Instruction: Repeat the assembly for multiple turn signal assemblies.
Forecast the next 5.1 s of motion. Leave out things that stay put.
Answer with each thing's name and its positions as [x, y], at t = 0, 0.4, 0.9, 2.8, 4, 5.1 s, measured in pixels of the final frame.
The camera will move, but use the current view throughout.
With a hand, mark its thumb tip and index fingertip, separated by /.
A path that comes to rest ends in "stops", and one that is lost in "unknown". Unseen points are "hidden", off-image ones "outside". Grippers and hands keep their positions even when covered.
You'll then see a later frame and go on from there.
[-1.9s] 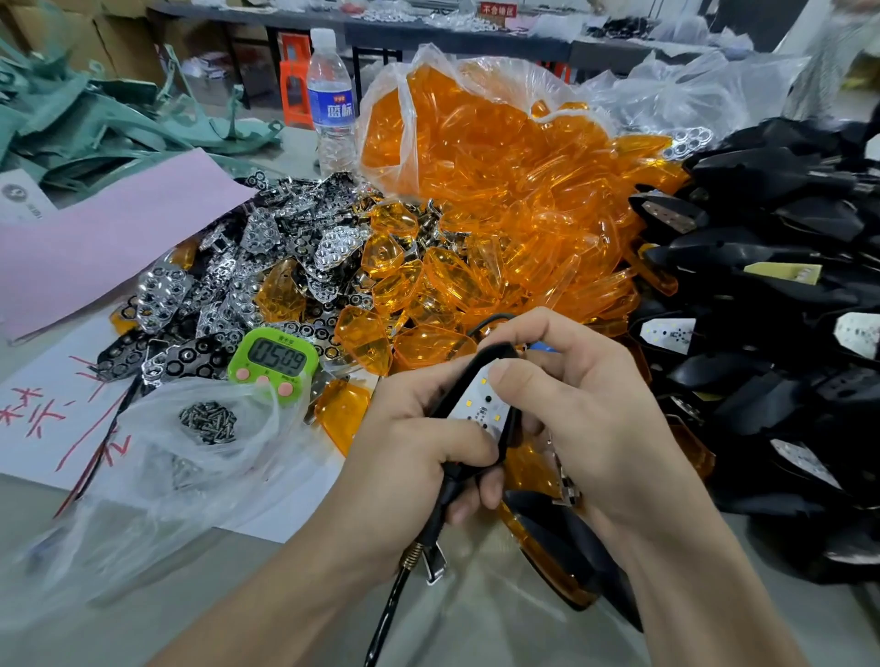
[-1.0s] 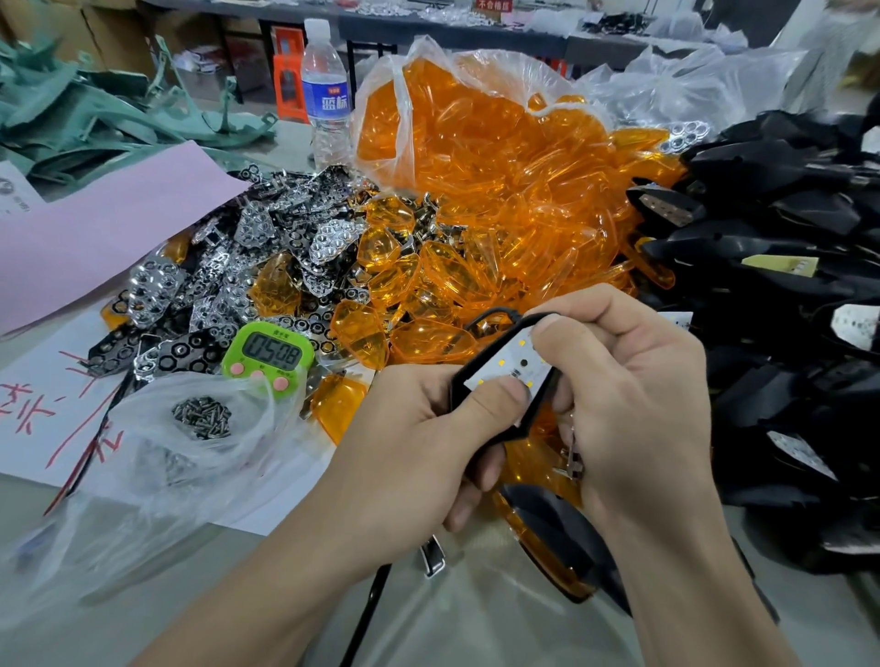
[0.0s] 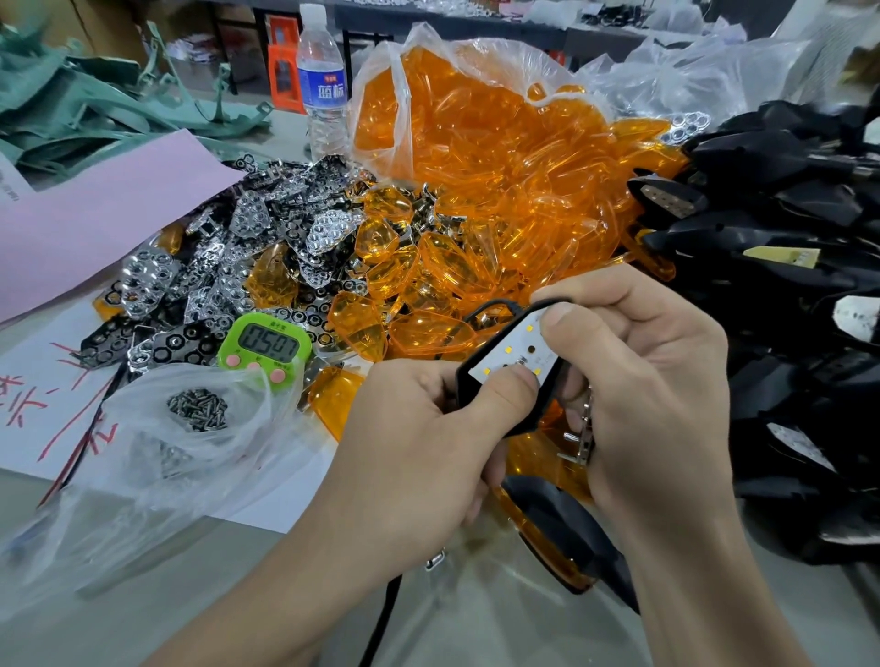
black turn signal housing with LED board and cable: [514, 366] [511, 366] [482, 385] [464, 412] [492, 372] [474, 376]
chrome reflector insert: [586, 426] [584, 428] hidden [478, 381] [506, 348] [484, 362]
left hand: [525, 360]/[492, 472] [529, 356]/[495, 469] [499, 365]/[508, 410] [494, 432]/[533, 381] [522, 379]/[493, 343] [517, 418]/[513, 334]
right hand: [551, 313]/[535, 316] [547, 314]/[531, 314] [509, 336]/[500, 335] [470, 369]/[483, 319] [555, 308]/[486, 306] [514, 326]/[510, 291]

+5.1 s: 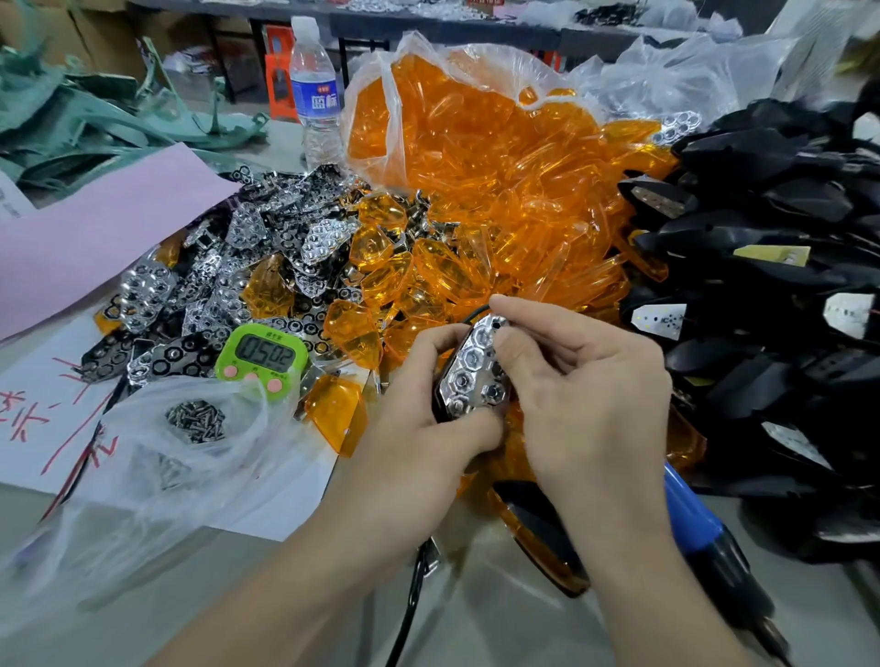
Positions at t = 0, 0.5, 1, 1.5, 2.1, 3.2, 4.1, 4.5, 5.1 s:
black turn signal housing with LED board and cable: [465, 382] [456, 374] [467, 382] [375, 344] [366, 314] [386, 328] [409, 319] [406, 333] [402, 343]
chrome reflector insert: [474, 369] [463, 357] [474, 368] [368, 314] [360, 282] [386, 303] [348, 308] [283, 364] [343, 384]
left hand: [508, 423]/[502, 340] [497, 406]/[498, 342] [504, 409]/[495, 341] [409, 332]/[426, 313] [407, 325]/[400, 278] [415, 340]/[412, 293] [316, 255]/[316, 238] [297, 312]/[328, 260] [402, 331]/[415, 299]
right hand: [504, 332]/[499, 298] [490, 339]/[486, 286] [514, 322]/[470, 333] [411, 391]/[431, 375] [373, 498]/[364, 432] [381, 445]/[366, 408] [416, 350]/[385, 376] [417, 357]/[397, 346] [413, 339]/[377, 360]

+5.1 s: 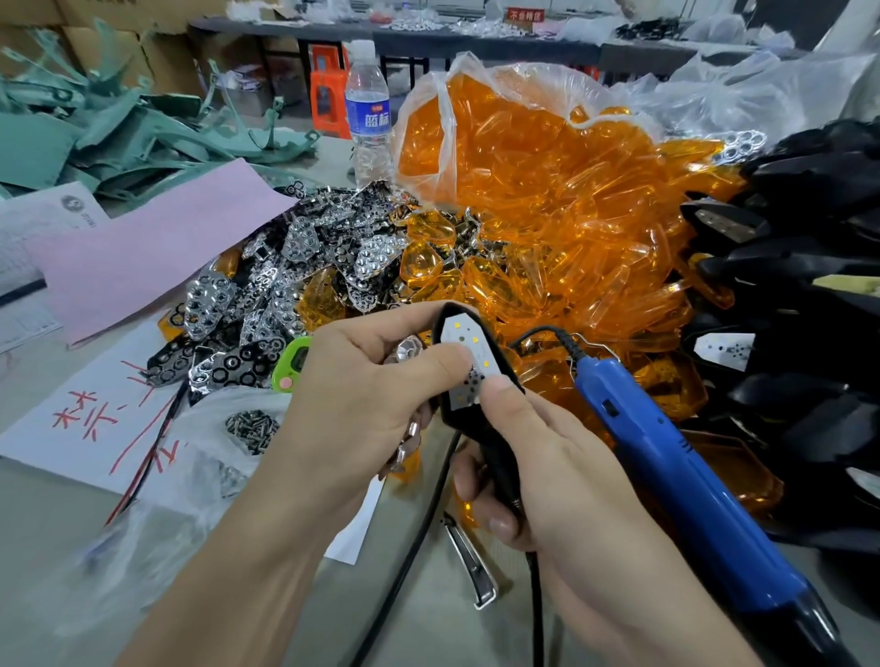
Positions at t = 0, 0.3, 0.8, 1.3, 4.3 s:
black turn signal housing with LED board and cable: [472, 369] [470, 373] [477, 374] [464, 384] [460, 391]
chrome reflector insert: [408, 406] [411, 410] [411, 407] [408, 400] [415, 384]
left hand: [469, 355]/[482, 323] [470, 367]/[482, 330] [471, 354]/[490, 332] [449, 333]/[469, 333] [421, 339]/[460, 317]
right hand: [485, 365]/[451, 386] [481, 373]/[460, 417] [483, 373]/[452, 407] [467, 375]/[439, 402] [502, 389]/[446, 430]

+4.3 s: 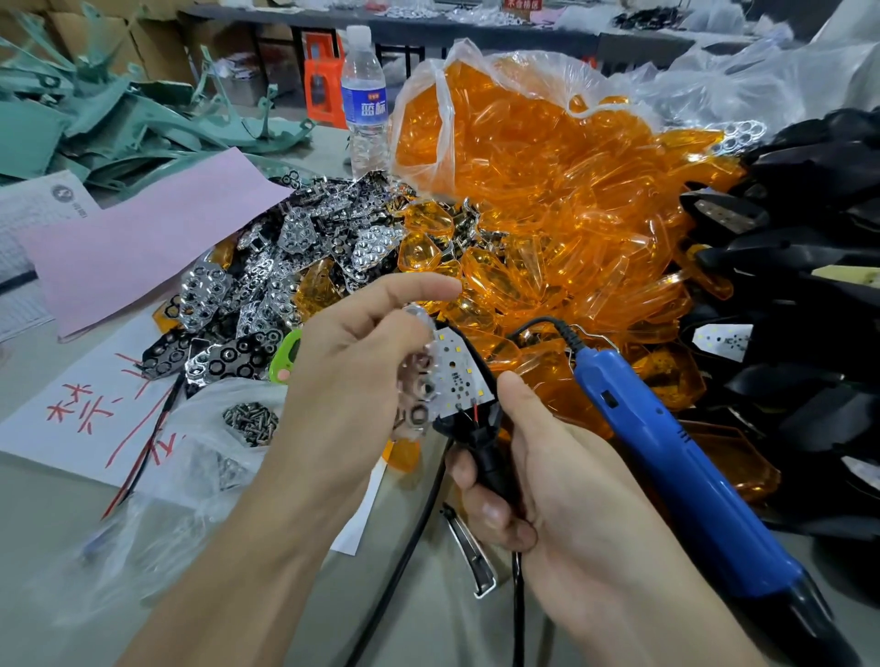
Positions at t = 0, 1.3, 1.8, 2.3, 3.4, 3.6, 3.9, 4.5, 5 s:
chrome reflector insert: [415, 375] [458, 378] [461, 373] [456, 380] [450, 371] [456, 373] [454, 379] [468, 364] [464, 378]
left hand: [420, 331]/[460, 308] [456, 335]/[472, 305] [453, 317]/[472, 284] [435, 334]/[465, 318] [419, 295]/[476, 303] [431, 296]/[478, 311] [442, 301]/[479, 304] [442, 304]/[472, 328] [451, 324]/[490, 316]
right hand: [503, 381]/[446, 421] [475, 373]/[446, 396] unknown

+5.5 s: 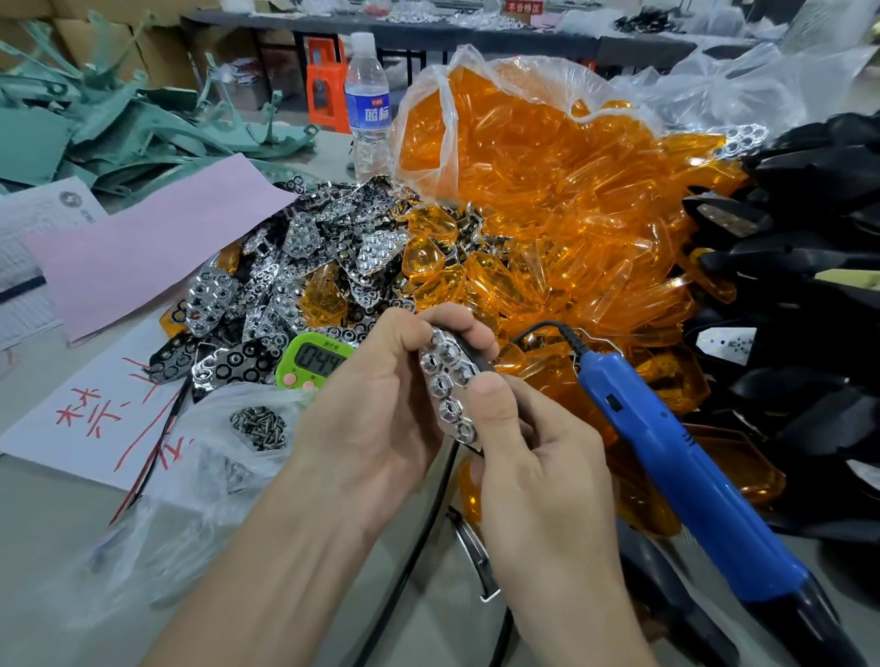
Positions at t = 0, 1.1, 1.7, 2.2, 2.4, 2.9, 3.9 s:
black turn signal housing with LED board and cable: [470, 385] [500, 383] [477, 401] [475, 397] [474, 400] [471, 394] [493, 377]
chrome reflector insert: [451, 385] [497, 364] [470, 391] [464, 387] [464, 391] [466, 377] [493, 355]
left hand: [441, 342]/[470, 330] [485, 357]/[516, 361] [457, 329]/[485, 355] [453, 320]/[493, 333] [451, 316]/[488, 339] [462, 362]/[490, 338] [467, 339]/[507, 304]
right hand: [492, 376]/[449, 362] [504, 362]/[496, 414] [469, 369]/[445, 373] [471, 372]/[445, 397] [460, 370]/[442, 392] [467, 396]/[449, 419] [489, 378]/[460, 391]

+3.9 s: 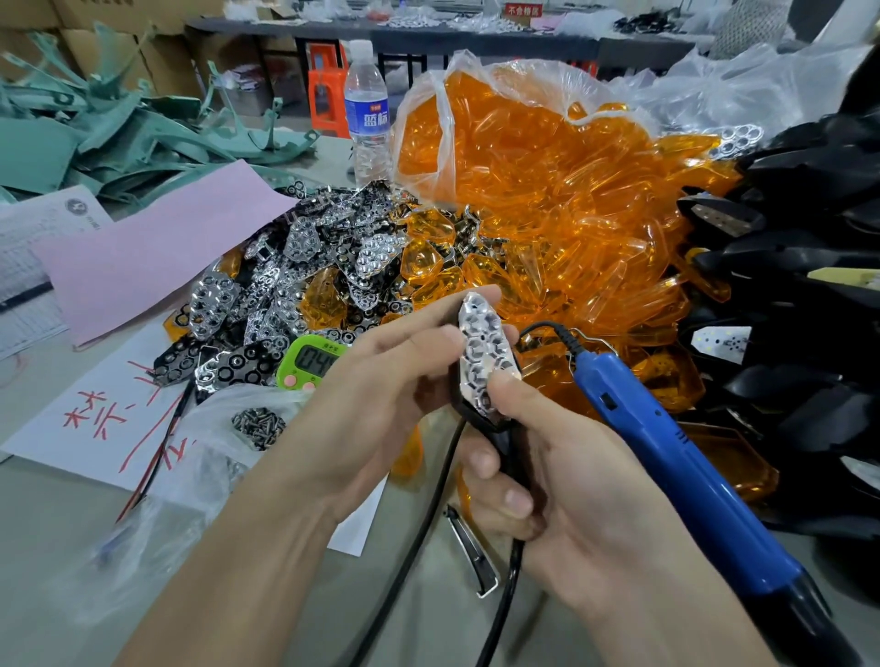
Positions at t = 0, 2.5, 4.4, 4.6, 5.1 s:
chrome reflector insert: [485, 355] [490, 372] [477, 368] [479, 371] [489, 365]
left hand: [459, 339]/[500, 305] [477, 332]/[477, 298] [476, 351]/[465, 290] [476, 364]/[477, 317] [491, 362]/[473, 323]

